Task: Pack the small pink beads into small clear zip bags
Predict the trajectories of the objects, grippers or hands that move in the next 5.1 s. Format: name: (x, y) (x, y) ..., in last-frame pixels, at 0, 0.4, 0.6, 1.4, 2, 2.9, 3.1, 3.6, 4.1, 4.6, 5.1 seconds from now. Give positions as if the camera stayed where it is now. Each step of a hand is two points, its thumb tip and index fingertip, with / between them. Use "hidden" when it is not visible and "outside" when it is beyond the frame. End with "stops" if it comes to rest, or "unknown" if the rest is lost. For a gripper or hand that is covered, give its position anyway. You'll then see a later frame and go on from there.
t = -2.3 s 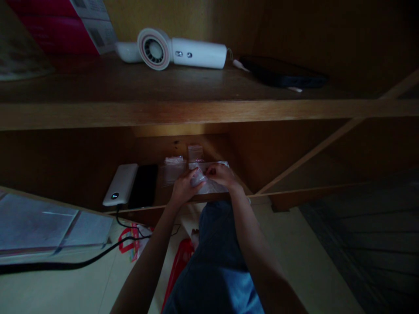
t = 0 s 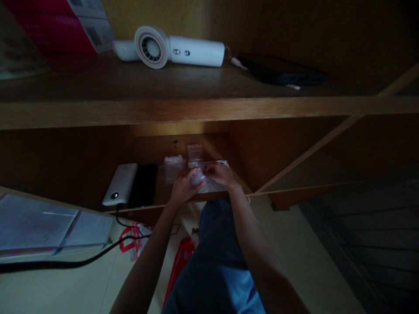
right hand: (207, 174)/(205, 174) (207, 172)/(205, 172) (204, 175)/(203, 175) (214, 171)/(213, 170) (214, 177)/(211, 176) (206, 174)/(205, 174) (204, 176)/(203, 176) (211, 173)/(211, 172) (212, 177)/(211, 176) (211, 176)/(209, 176) (203, 176)/(201, 176)

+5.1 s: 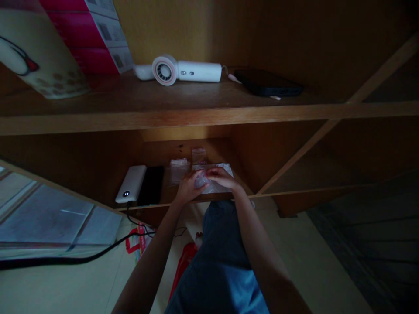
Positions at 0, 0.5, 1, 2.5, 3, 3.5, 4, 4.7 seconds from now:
left hand: (207, 184)/(204, 171) (206, 184)/(203, 171) (206, 183)/(203, 171) (205, 182)/(200, 168) (202, 178)/(195, 164) (192, 172)/(192, 169) (192, 172)/(189, 170) (196, 175)/(190, 171)
right hand: (206, 177)/(204, 177) (217, 170)/(214, 169) (210, 177)/(206, 174) (204, 170)/(204, 176) (206, 174)/(205, 172) (206, 175)/(204, 169) (205, 174)/(203, 166) (203, 175)/(200, 169)

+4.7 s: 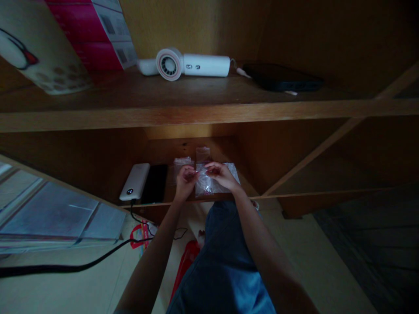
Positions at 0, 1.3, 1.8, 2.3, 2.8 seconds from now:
small clear zip bag: (204, 181) (204, 182) (204, 179) (198, 172) (205, 152)
left hand: (200, 174)/(194, 171) (200, 175)/(196, 170) (199, 174)/(196, 169) (191, 169)/(186, 166) (190, 169)/(188, 166)
right hand: (207, 174)/(204, 168) (202, 174)/(202, 170) (208, 173)/(206, 166) (205, 177)/(205, 159) (208, 155)/(211, 142)

